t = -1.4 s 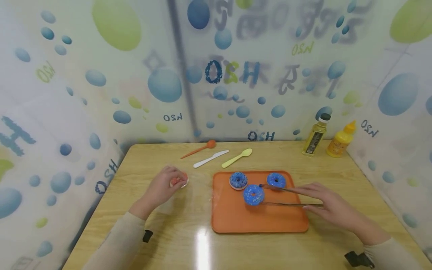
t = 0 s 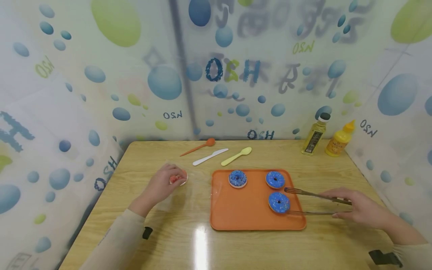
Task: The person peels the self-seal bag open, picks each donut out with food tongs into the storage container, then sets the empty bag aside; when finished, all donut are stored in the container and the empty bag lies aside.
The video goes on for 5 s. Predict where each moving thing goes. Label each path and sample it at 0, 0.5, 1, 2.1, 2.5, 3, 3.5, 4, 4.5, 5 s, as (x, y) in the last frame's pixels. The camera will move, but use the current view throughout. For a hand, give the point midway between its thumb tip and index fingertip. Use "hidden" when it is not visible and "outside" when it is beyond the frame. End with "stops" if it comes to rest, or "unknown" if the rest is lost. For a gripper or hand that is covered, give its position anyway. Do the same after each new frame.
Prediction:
metal food tongs: (317, 204) (287, 202) (251, 200) (207, 185) (203, 182) (204, 182) (209, 187) (226, 190) (246, 193) (265, 199)
red sprinkled donut: (178, 178) (178, 178) (178, 178) (181, 178) (181, 178) (181, 178) (184, 184) (197, 187) (217, 189) (232, 196)
left hand: (182, 181) (183, 180) (182, 179) (186, 179) (186, 179) (185, 179) (184, 180) (181, 180) (179, 182) (172, 185)
right hand: (321, 205) (290, 206) (252, 203) (211, 187) (209, 184) (207, 184) (211, 187) (228, 191) (251, 196) (270, 202)

